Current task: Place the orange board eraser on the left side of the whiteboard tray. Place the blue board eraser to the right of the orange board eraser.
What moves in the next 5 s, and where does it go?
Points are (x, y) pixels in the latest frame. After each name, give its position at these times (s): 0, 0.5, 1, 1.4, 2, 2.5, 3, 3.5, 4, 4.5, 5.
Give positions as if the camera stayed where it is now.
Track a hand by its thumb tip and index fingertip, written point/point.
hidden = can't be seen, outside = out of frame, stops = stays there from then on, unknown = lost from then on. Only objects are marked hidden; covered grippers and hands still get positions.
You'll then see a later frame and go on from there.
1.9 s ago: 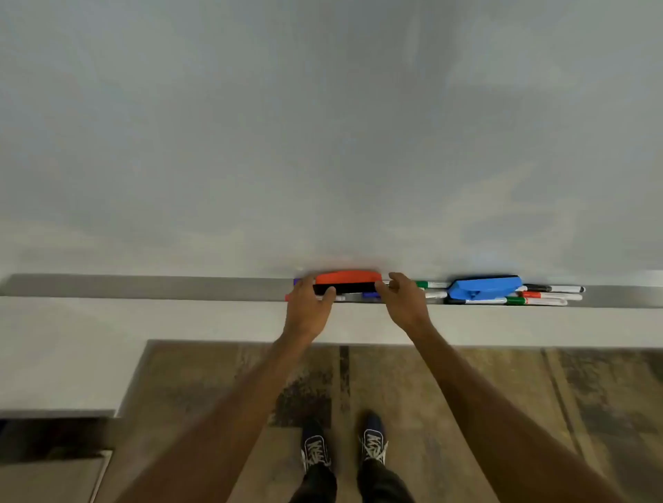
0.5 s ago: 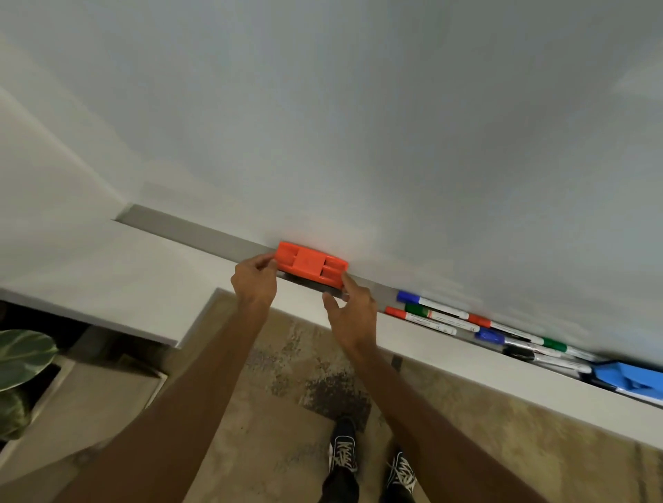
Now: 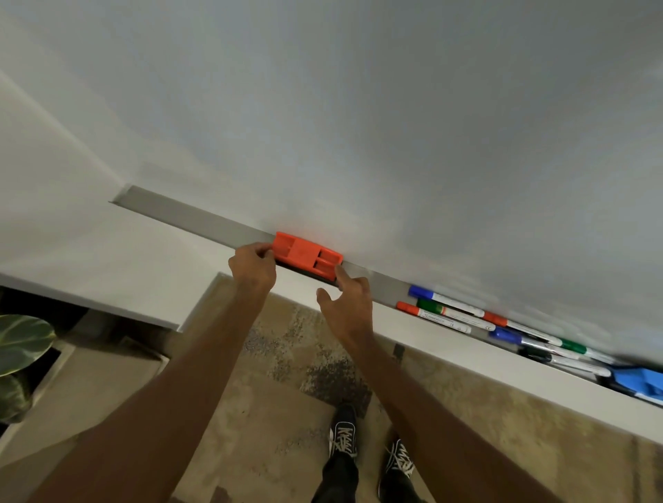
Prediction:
blue board eraser: (640, 383) (640, 383) (640, 383) (640, 383) (640, 383) (643, 379) (604, 373) (481, 327) (392, 285) (375, 284) (378, 285)
left hand: (266, 251)/(268, 246) (295, 252)/(283, 247) (358, 278)/(356, 261) (478, 326)/(477, 304) outside/(636, 367) (650, 385)/(644, 363) (611, 361)/(609, 354) (462, 337)/(468, 308) (358, 289)/(360, 284) (339, 285)/(343, 282) (352, 300)/(358, 264)
right hand: (319, 289)/(339, 262) (329, 293)/(346, 266) (396, 304)/(415, 276) (534, 339)/(558, 315) outside outside outside (526, 371)/(546, 335) (418, 312)/(429, 277) (395, 310)/(411, 277) (392, 306)/(410, 271)

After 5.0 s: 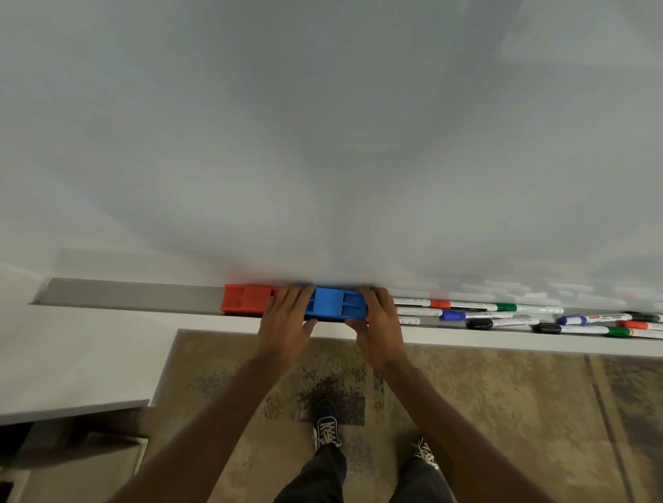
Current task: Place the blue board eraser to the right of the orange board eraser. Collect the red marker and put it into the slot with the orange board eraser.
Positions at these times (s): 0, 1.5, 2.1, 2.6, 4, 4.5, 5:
red-capped marker: (408, 320) (375, 318) (415, 322) (444, 324) (444, 324) (444, 324) (453, 327)
green-capped marker with orange band: (417, 311) (431, 314) (400, 313) (418, 313) (413, 314) stops
left hand: (312, 328)/(308, 294) (318, 336)/(307, 302) (325, 335)/(317, 301) (318, 334)/(319, 305) (316, 331)/(315, 301) (371, 340)/(370, 315) (397, 319)/(396, 303)
right hand: (349, 323)/(355, 286) (384, 328)/(378, 315) (421, 342)/(417, 324) (379, 322)/(378, 308) (362, 332)/(364, 307) (440, 333)/(438, 320) (445, 332)/(439, 317)

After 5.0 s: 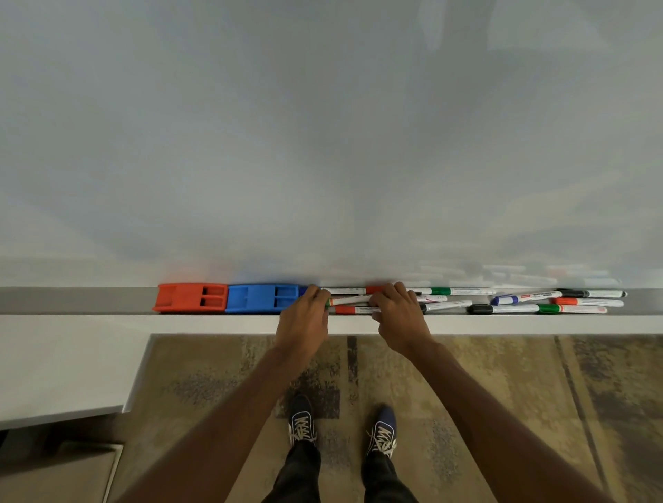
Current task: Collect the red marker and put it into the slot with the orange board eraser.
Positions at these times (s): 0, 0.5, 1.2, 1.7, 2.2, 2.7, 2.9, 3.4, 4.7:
red-capped marker: (356, 310) (376, 315) (394, 328) (394, 327) (393, 326) (415, 316) (450, 317) (534, 319) (654, 327)
red-capped marker: (399, 290) (399, 290) (399, 290) (388, 293) (387, 294) (406, 306) (420, 310) (477, 311) (565, 319)
left hand: (327, 308)/(327, 292) (362, 312)/(357, 312) (368, 324)/(367, 323) (368, 322)/(368, 321) (366, 320)/(365, 319) (386, 309)/(386, 303) (414, 311)/(414, 305) (479, 312)/(470, 305) (561, 313)/(554, 310)
right hand: (378, 318)/(373, 305) (380, 325)/(378, 316) (423, 306)/(415, 300) (420, 314)/(418, 311) (415, 307)/(413, 307) (413, 316)/(416, 311) (432, 316)/(426, 309) (500, 317)/(492, 311) (641, 318)/(625, 301)

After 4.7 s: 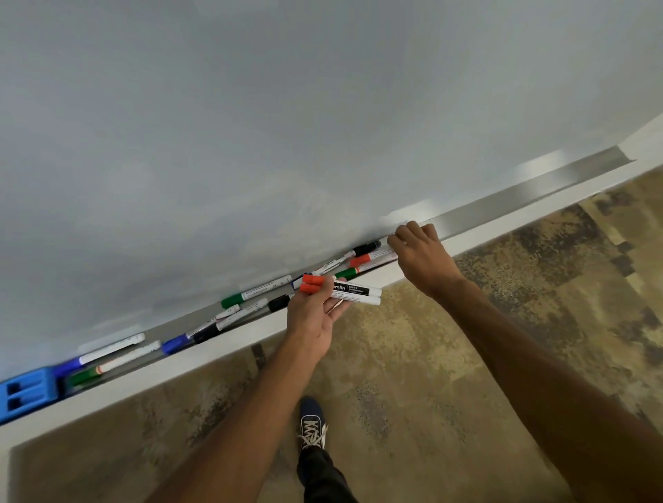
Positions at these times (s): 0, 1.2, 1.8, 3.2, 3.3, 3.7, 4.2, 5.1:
red-capped marker: (340, 295) (102, 420) (69, 447) (104, 417) (106, 417) (111, 416) (123, 409) (83, 381)
red-capped marker: (342, 286) (104, 408) (72, 433) (104, 407) (107, 405) (111, 404) (123, 399) (82, 371)
red-capped marker: (371, 256) (114, 391) (86, 415) (120, 389) (123, 388) (128, 388) (139, 382) (98, 354)
blue-capped marker: (99, 354) (89, 358) (85, 363) (158, 328) (157, 330) (166, 333) (163, 334) (122, 348)
green-capped marker with orange band: (115, 363) (103, 368) (86, 375) hidden hidden (156, 330) (157, 327) (82, 357)
left hand: (335, 282)/(334, 279) (87, 404)/(98, 399) (51, 432)/(66, 422) (95, 400)/(104, 395) (97, 400)/(107, 394) (104, 398)/(114, 392) (116, 391)/(124, 386) (66, 384)/(75, 386)
right hand: (414, 255)/(398, 243) (145, 354)/(132, 342) (127, 365)/(111, 347) (207, 314)/(212, 312) (207, 313)/(211, 310) (224, 312)/(216, 308) (209, 319)/(210, 310) (118, 355)/(117, 346)

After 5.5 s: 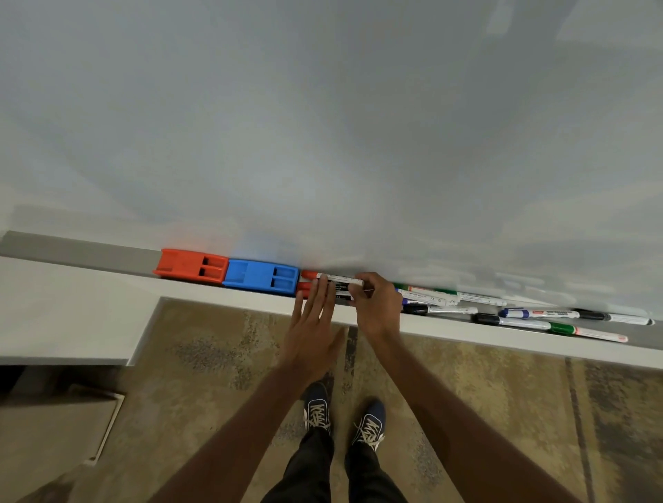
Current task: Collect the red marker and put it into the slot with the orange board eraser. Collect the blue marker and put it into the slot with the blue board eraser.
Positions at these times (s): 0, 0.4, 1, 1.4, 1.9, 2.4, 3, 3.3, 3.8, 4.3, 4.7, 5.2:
red-capped marker: (331, 296) (306, 296) (332, 298) stops
blue-capped marker: (427, 297) (427, 297) (396, 293) (405, 294) (375, 319) (384, 331) (393, 339) (417, 343) (414, 339) (436, 344) (437, 345) (467, 350)
blue-capped marker: (414, 303) (414, 303) (414, 303) (414, 303) (414, 303) (408, 302) (418, 305) (424, 306) (439, 333) (460, 338) (463, 340) (499, 346)
green-capped marker with orange band: (425, 291) (425, 291) (425, 291) (425, 291) (425, 291) (425, 291) (425, 291) (425, 291) (425, 291) (432, 297) (440, 296) (582, 312)
left hand: (346, 321)/(330, 283) (347, 326)/(330, 284) (352, 323)/(336, 281) (360, 315)/(360, 300) (373, 305)/(378, 308) (365, 311)/(369, 316) (368, 320)/(367, 323) (387, 318)/(388, 319) (400, 329)/(406, 325) (399, 325)/(398, 323) (396, 325)/(396, 325) (424, 329)/(424, 329)
right hand: (354, 285)/(354, 279) (340, 285)/(362, 277) (411, 304)/(407, 287) (439, 316)/(425, 296) (387, 339)/(386, 318) (417, 316)/(412, 306) (408, 312)/(404, 306) (394, 304)/(399, 302) (404, 332)/(391, 318) (444, 297)/(441, 300) (438, 297)/(433, 293) (552, 312)/(545, 308)

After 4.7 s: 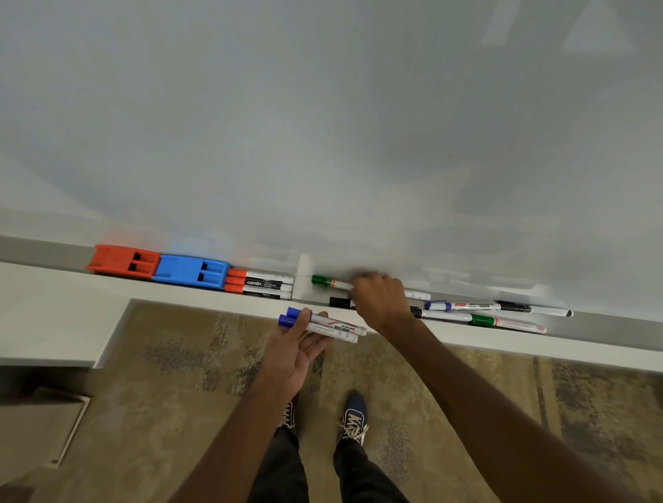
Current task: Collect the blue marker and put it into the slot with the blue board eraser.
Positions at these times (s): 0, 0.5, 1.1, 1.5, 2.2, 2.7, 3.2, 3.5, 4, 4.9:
blue-capped marker: (319, 330) (342, 333) (372, 348) (374, 352) (380, 355) (420, 340) (426, 316) (405, 319) (344, 331) (334, 338)
blue-capped marker: (327, 322) (368, 327) (426, 353) (430, 361) (439, 367) (471, 348) (484, 318) (461, 328) (374, 336) (359, 347)
blue-capped marker with white clip: (462, 306) (462, 306) (444, 307) (441, 308) (443, 307) (450, 306) (443, 300) (412, 303) (354, 315) (342, 323)
green-capped marker with orange band: (338, 284) (444, 294) (483, 311) stops
green-capped marker: (416, 295) (416, 295) (416, 295) (416, 295) (416, 295) (416, 295) (416, 295) (416, 295) (416, 295) (389, 299)
black-capped marker: (344, 303) (344, 303) (344, 303) (344, 303) (344, 303) (344, 303) (344, 303) (344, 303) (361, 305) (395, 290)
left hand: (309, 316)/(314, 316) (335, 319)/(340, 319) (367, 333)/(372, 336) (368, 337)/(373, 340) (374, 339)/(379, 343) (418, 324)/(416, 321) (437, 310)/(435, 301) (410, 305)/(401, 299) (337, 313)/(335, 313) (326, 324)/(326, 324)
right hand: (358, 289)/(356, 286) (466, 303)/(459, 298) (476, 314)/(463, 305) (479, 324)/(465, 318) (481, 331)/(464, 310) (467, 312)/(464, 307) (448, 303)/(453, 300) (428, 307)/(420, 305) (380, 304)/(375, 300) (434, 307)/(424, 300)

